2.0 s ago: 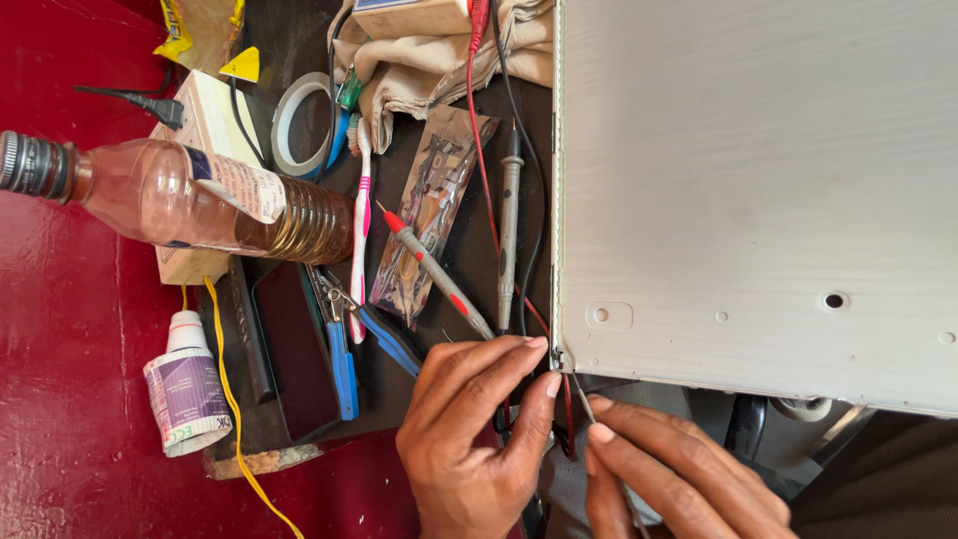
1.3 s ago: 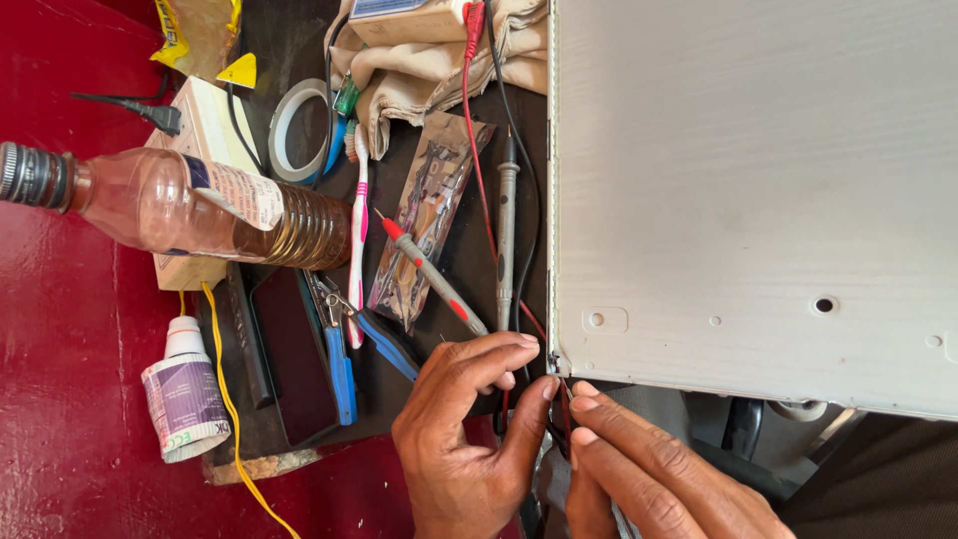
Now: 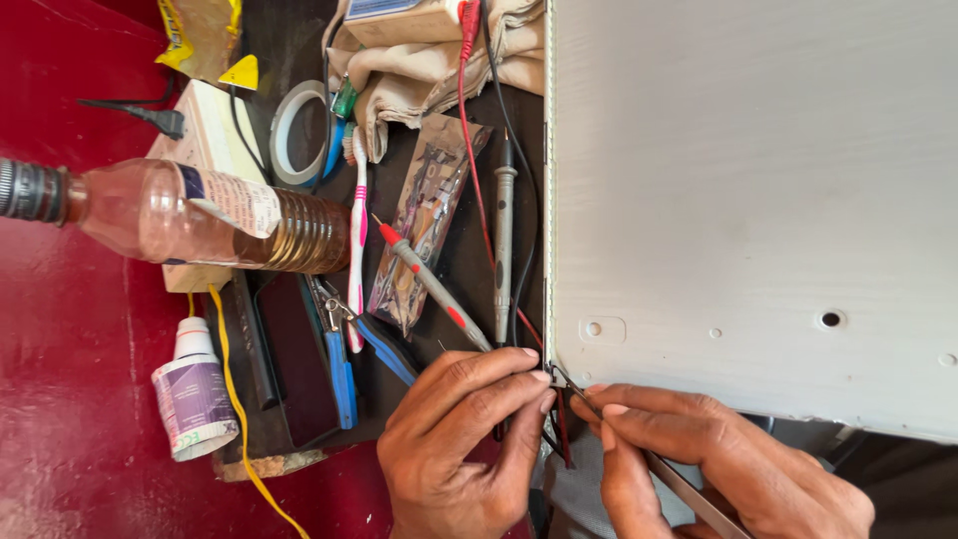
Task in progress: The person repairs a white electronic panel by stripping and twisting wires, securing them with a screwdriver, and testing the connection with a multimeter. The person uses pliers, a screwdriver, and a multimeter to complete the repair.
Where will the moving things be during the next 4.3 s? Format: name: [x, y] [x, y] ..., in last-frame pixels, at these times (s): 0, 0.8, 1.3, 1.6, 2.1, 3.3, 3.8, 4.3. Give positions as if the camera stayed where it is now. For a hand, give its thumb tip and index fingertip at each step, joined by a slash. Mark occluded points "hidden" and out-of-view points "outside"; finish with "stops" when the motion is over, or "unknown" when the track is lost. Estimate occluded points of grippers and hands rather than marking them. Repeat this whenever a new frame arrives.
metal tweezers: [659, 470] [713, 533] outside [618, 438] [694, 519] [706, 492] [684, 520] [690, 514]
thin wires with small connector: [554, 377] [577, 472] [569, 431] [578, 402] [558, 396] stops
left hand: [547, 388]/[540, 372] [552, 404]/[540, 385] [560, 387]/[551, 366] [555, 380]/[552, 353] [560, 401]/[544, 384] stops
right hand: [620, 419]/[621, 410] [638, 471]/[662, 467] [642, 477]/[671, 473] [612, 456]/[640, 469] [622, 437]/[631, 445] [616, 431]/[609, 408] [607, 434]/[607, 452] [606, 432]/[610, 445]

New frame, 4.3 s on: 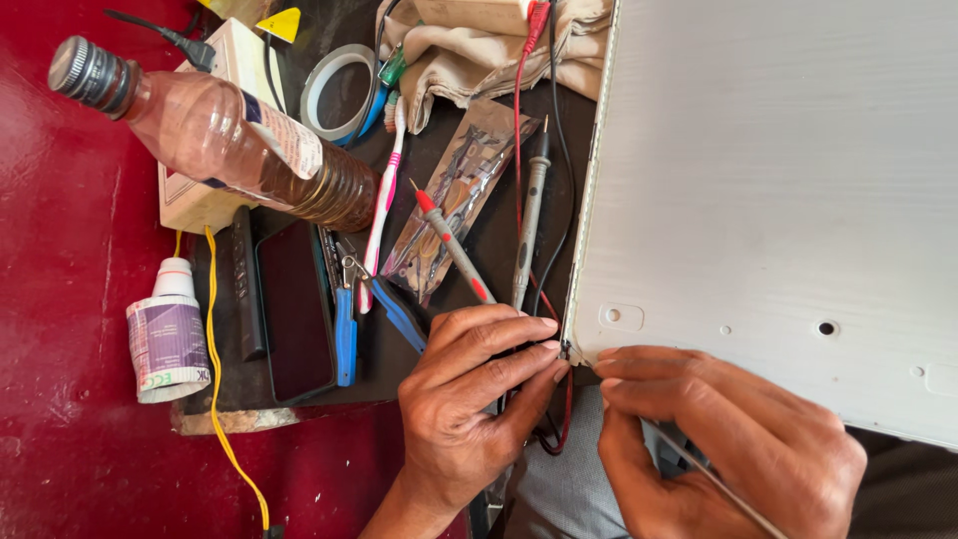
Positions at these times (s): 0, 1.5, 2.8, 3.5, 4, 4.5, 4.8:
metal tweezers: [692, 461] [595, 371] [594, 367] [600, 380] [594, 375] [615, 392] [587, 404]
thin wires with small connector: [566, 355] [562, 353] [560, 356] [559, 361] [553, 360] [552, 361] [547, 365]
left hand: [561, 367]/[553, 348] [561, 360]/[554, 338] [560, 357]/[553, 338] [560, 361]/[562, 342] [555, 363]/[555, 343] [554, 359]/[554, 336] [548, 362]/[540, 333]
right hand: [618, 390]/[626, 397] [593, 394]/[619, 406] [597, 398]/[621, 403] [593, 411]/[620, 415] [581, 418]/[609, 415] [607, 423]/[643, 437] [583, 426]/[613, 441]

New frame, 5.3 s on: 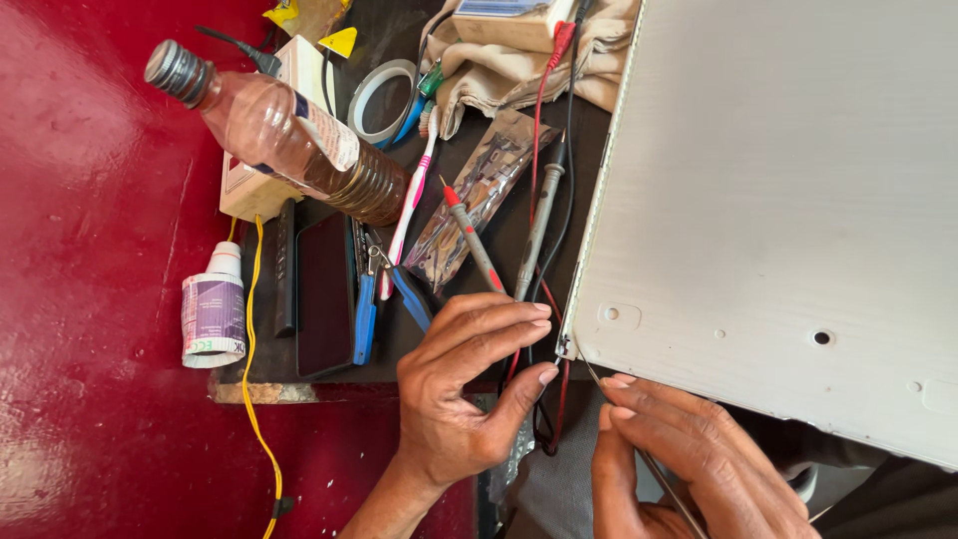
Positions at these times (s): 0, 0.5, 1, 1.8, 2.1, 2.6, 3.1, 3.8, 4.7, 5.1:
metal tweezers: [650, 461] [630, 471] [626, 469] [658, 463] [646, 454] [662, 438] [678, 447] [673, 451] [651, 449] [711, 451]
left hand: [553, 368]/[543, 327] [548, 348]/[534, 299] [549, 352]/[504, 280] [543, 354]/[493, 283] [534, 353]/[486, 280] [531, 352]/[481, 281] [533, 357]/[493, 312] [547, 353]/[497, 335] [552, 352]/[495, 339] [573, 396]/[551, 350]
right hand: [611, 399]/[628, 407] [592, 407]/[602, 415] [589, 411]/[599, 415] [594, 383]/[599, 389] [579, 384]/[584, 381] [596, 383]/[598, 375] [610, 385]/[615, 377] [605, 396]/[614, 395] [597, 378]/[610, 400] [656, 391]/[674, 394]

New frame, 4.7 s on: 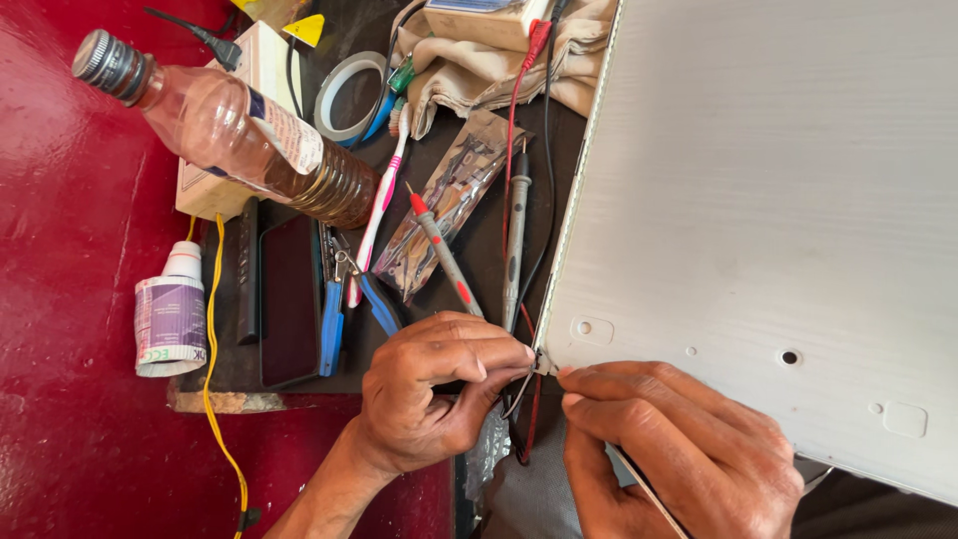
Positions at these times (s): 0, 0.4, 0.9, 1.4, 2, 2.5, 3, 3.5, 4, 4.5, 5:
metal tweezers: [629, 467] [686, 467] outside outside outside [955, 315] [696, 82] [638, 90] [631, 86] [632, 101] [630, 99]
large white panel: [768, 225] [768, 225] [768, 225] [940, 262] outside [866, 200] [779, 197] stops
thin wires with small connector: [531, 373] [533, 371] hidden hidden hidden [507, 230] [531, 220] [537, 216] [535, 209] [538, 219] [538, 218]
left hand: [527, 364]/[470, 353] [548, 409]/[527, 363] [540, 445]/[525, 404] [588, 421]/[550, 370] [522, 329]/[490, 291] [561, 292]/[532, 253] [573, 279]/[526, 232] [568, 279]/[527, 227] [572, 278]/[523, 220] [576, 288]/[528, 230] [575, 288]/[526, 231]
right hand: [574, 393]/[588, 418] [632, 405]/[650, 410] outside outside outside [768, 173]/[750, 152] [640, 149]/[630, 140] [591, 160]/[587, 146] [590, 150]/[589, 143] [594, 162]/[587, 157] [589, 161]/[588, 155]

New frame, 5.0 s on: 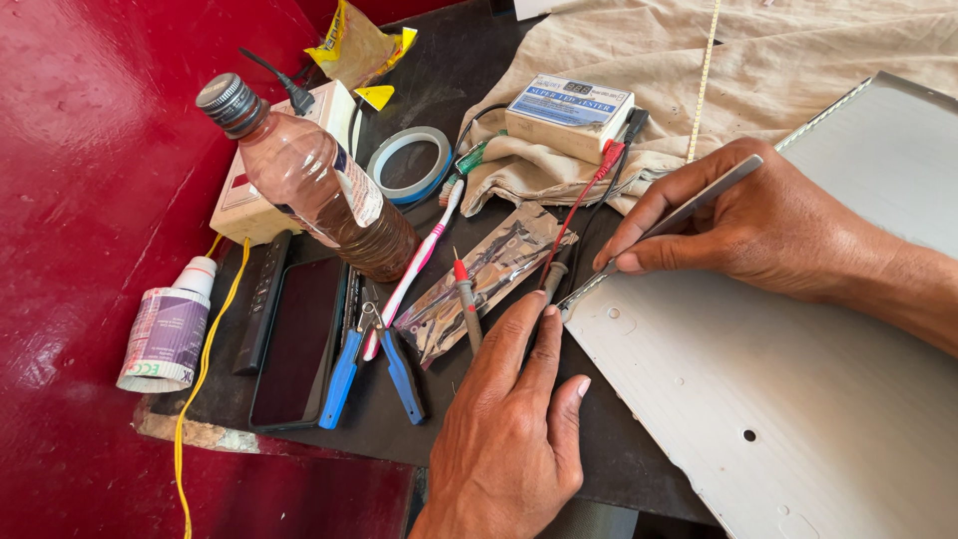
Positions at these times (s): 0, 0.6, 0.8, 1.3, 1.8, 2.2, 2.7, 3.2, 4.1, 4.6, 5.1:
metal tweezers: [668, 223] [669, 226] [666, 228] [681, 278] [692, 306] [686, 339] [674, 269] [678, 263] [668, 313] [687, 305] [675, 256]
right hand: [619, 268]/[618, 261] [619, 268]/[615, 259] [624, 273]/[613, 262] [637, 312]/[620, 306] [672, 337]/[640, 322] [675, 342]/[636, 329] [637, 304]/[620, 302] [640, 300]/[624, 298] [665, 325]/[611, 312] [692, 319]/[635, 315] [634, 297]/[627, 301]

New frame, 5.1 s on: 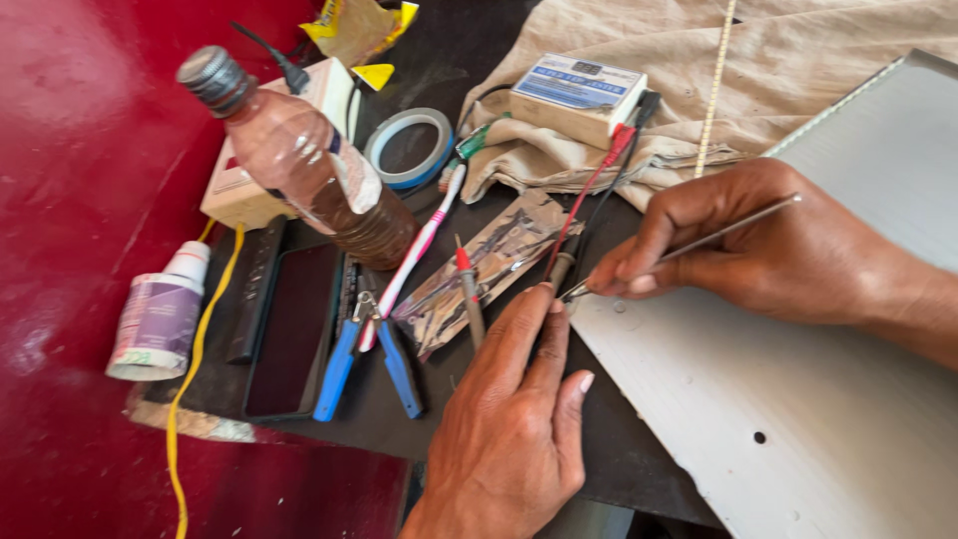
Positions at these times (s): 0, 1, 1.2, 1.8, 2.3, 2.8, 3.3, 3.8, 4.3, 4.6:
metal tweezers: [689, 247] [698, 333] [701, 356] [702, 321] [701, 284] [696, 281] [700, 299] [702, 282] [696, 284] [693, 285]
right hand: [644, 291]/[636, 295] [695, 346]/[648, 332] [717, 376]/[656, 346] [698, 335]/[653, 327] [663, 312]/[645, 315] [649, 311]/[639, 314] [670, 323]/[646, 321] [675, 303]/[645, 312] [669, 304]/[637, 309] [660, 307]/[634, 310]

